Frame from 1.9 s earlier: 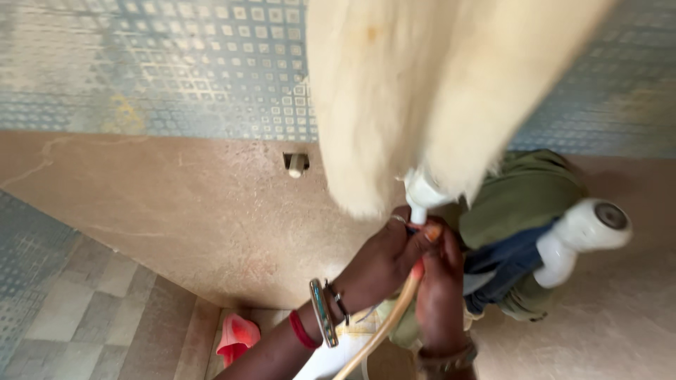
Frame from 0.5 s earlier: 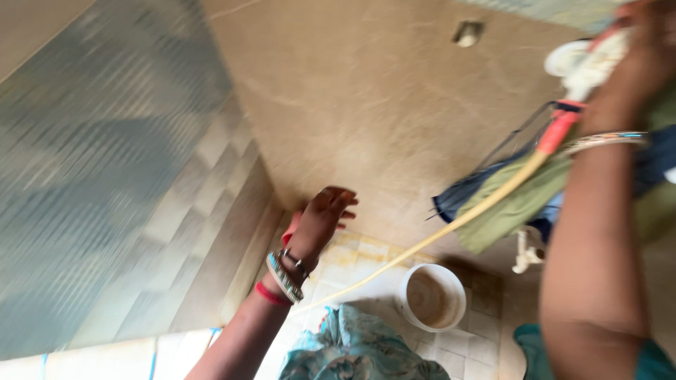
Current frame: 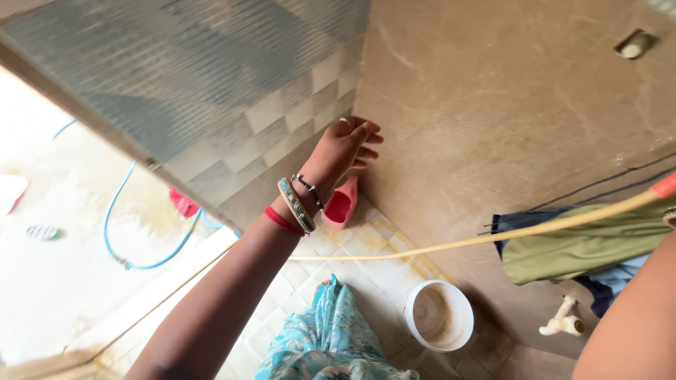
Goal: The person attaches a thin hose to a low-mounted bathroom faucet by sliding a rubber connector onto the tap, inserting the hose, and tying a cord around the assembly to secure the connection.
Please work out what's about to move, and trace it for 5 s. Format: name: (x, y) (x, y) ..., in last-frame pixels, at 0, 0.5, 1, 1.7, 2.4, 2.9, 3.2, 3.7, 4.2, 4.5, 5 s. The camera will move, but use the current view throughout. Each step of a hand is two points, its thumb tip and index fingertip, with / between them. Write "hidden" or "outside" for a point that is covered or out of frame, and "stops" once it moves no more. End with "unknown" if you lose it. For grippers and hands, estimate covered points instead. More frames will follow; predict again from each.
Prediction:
thin yellow hose with red connector: (496, 236) (496, 236) (496, 236) (496, 236) (496, 236) (496, 236) (428, 255) (373, 244) (436, 213) (528, 214) (523, 305)
black cord: (613, 184) (613, 184) (613, 184) (613, 184) (613, 184) (613, 184) (613, 184) (366, 241) (419, 203) (509, 193) (662, 252)
left hand: (367, 127)/(377, 132) (353, 120)/(365, 120) (251, 104)/(261, 97) (398, 226)/(402, 225) (385, 242)/(388, 244) (379, 238)/(382, 239) (373, 247)/(376, 248) (382, 247)/(372, 246) (429, 211)/(429, 208) (527, 215)/(518, 210) (664, 266)/(656, 258)

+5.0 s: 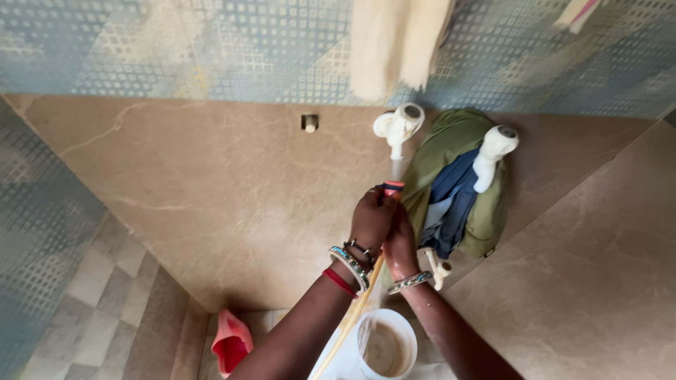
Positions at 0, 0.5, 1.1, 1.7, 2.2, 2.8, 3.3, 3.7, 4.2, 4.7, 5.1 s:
thin yellow hose with red connector: (370, 283) (390, 260) (400, 246) (396, 233) (403, 158) (394, 185) (396, 208) (387, 227) (354, 263) (369, 294) (367, 322)
black cord: (392, 188) (399, 171) (398, 171) (383, 172) (387, 167) (385, 161) (386, 169) (384, 164) (366, 174) (388, 205) (387, 223)
left hand: (395, 197)/(392, 194) (411, 176)/(407, 175) (410, 169)/(405, 168) (412, 155)/(400, 163) (415, 152)/(401, 163) (385, 158)/(386, 158) (396, 177)/(385, 156) (370, 144)/(364, 147) (385, 147)/(373, 142) (407, 184)/(394, 181) (407, 209)/(391, 204)
right hand: (392, 210)/(383, 202) (402, 190)/(395, 178) (398, 186)/(396, 172) (403, 172)/(392, 167) (405, 175)/(397, 169) (398, 160)/(389, 154) (407, 148)/(394, 151) (421, 142)/(405, 147) (460, 103)/(443, 113) (395, 234)/(397, 214) (395, 224)/(395, 213)

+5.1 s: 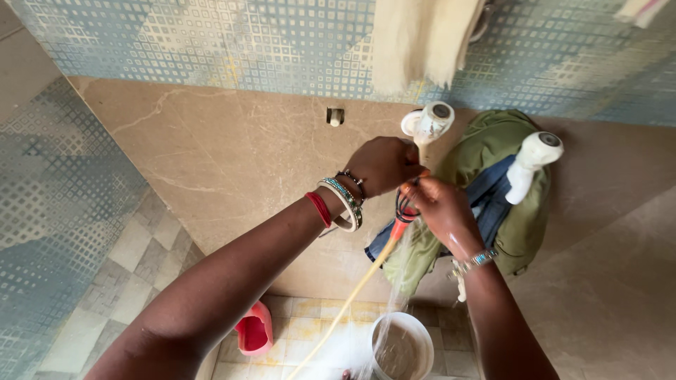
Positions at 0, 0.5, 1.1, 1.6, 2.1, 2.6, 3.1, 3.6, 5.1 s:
thin yellow hose with red connector: (372, 272) (353, 286) (367, 264) (356, 251) (364, 250) (383, 240) (381, 236) (375, 235) (376, 230)
black cord: (405, 203) (395, 192) (410, 191) (400, 173) (398, 175) (408, 163) (410, 158) (409, 153) (410, 140)
left hand: (420, 175)/(406, 171) (374, 190)/(356, 194) (328, 126)/(329, 138) (319, 101)/(323, 116) (329, 77)/(337, 95) (340, 53)/(350, 68) (376, 48)/(372, 51) (368, 45)/(376, 53) (366, 20)/(373, 33)
right hand: (408, 188)/(410, 183) (423, 198)/(412, 200) (489, 169)/(476, 173) (475, 145)/(468, 144) (472, 126)/(468, 127) (465, 83)/(454, 88) (398, 83)/(402, 75) (435, 111)/(417, 127) (470, 100)/(460, 118)

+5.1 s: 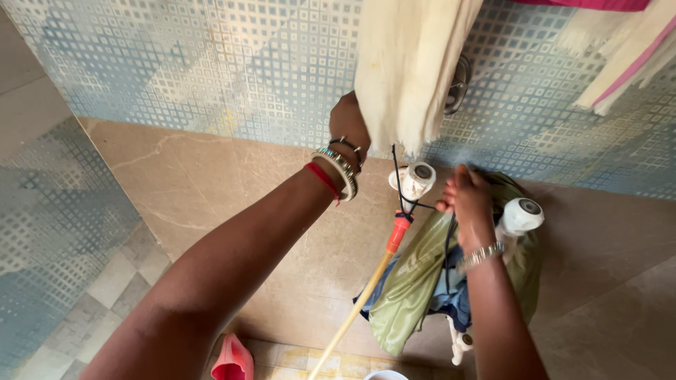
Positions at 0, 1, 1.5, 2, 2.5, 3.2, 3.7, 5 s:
thin yellow hose with red connector: (370, 288) (363, 301) (368, 293) (369, 299) (367, 288) (377, 274) (385, 273) (380, 269)
left hand: (366, 95)/(372, 105) (384, 105)/(383, 104) (392, 109)/(402, 112) (402, 118)/(407, 113) (435, 138)/(440, 135) (473, 220)/(467, 212) (391, 196)/(384, 207) (319, 121)/(329, 137)
right hand: (460, 167)/(451, 183) (374, 286)/(378, 286) (386, 296)/(393, 271) (409, 279)/(403, 281) (407, 196)/(411, 205) (440, 200)/(435, 202) (439, 206)/(433, 213) (420, 226)/(415, 217)

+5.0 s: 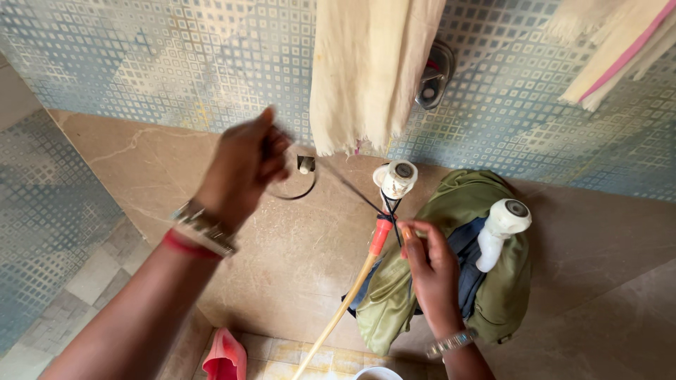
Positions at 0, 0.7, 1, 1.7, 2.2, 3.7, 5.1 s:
thin yellow hose with red connector: (354, 290) (363, 284) (364, 287) (362, 293) (371, 286) (389, 221) (393, 223)
black cord: (387, 214) (397, 208) (397, 210) (402, 218) (402, 214) (393, 210) (398, 203)
left hand: (279, 119)/(294, 138) (407, 148)/(426, 139) (343, 161)/(377, 162) (340, 260)/(360, 236) (351, 274)/(367, 245) (390, 235)/(387, 230) (387, 228)/(399, 217)
right hand: (406, 235)/(402, 223) (409, 202)/(411, 205) (414, 202)/(413, 204) (446, 235)/(438, 231) (393, 233)/(390, 223) (405, 243)/(404, 244) (405, 241)/(399, 238)

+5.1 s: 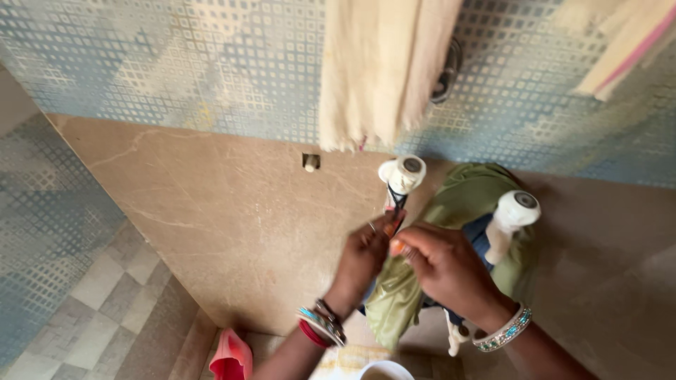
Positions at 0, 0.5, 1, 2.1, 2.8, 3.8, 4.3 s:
thin yellow hose with red connector: (393, 224) (391, 217) (377, 261) (391, 238) (387, 241) (365, 287) (352, 314)
black cord: (397, 202) (393, 212) (398, 210) (398, 213) (395, 218) (402, 200) (404, 207)
left hand: (386, 227)/(398, 215) (387, 230)/(390, 217) (391, 209)/(397, 205) (382, 232)/(388, 221) (376, 239)/(381, 235) (416, 235)/(418, 222) (386, 210)/(396, 208)
right hand: (406, 244)/(399, 241) (385, 193)/(394, 198) (363, 188)/(370, 182) (431, 216)/(431, 224) (466, 163)/(460, 187) (418, 234)/(424, 216) (420, 223)/(421, 207)

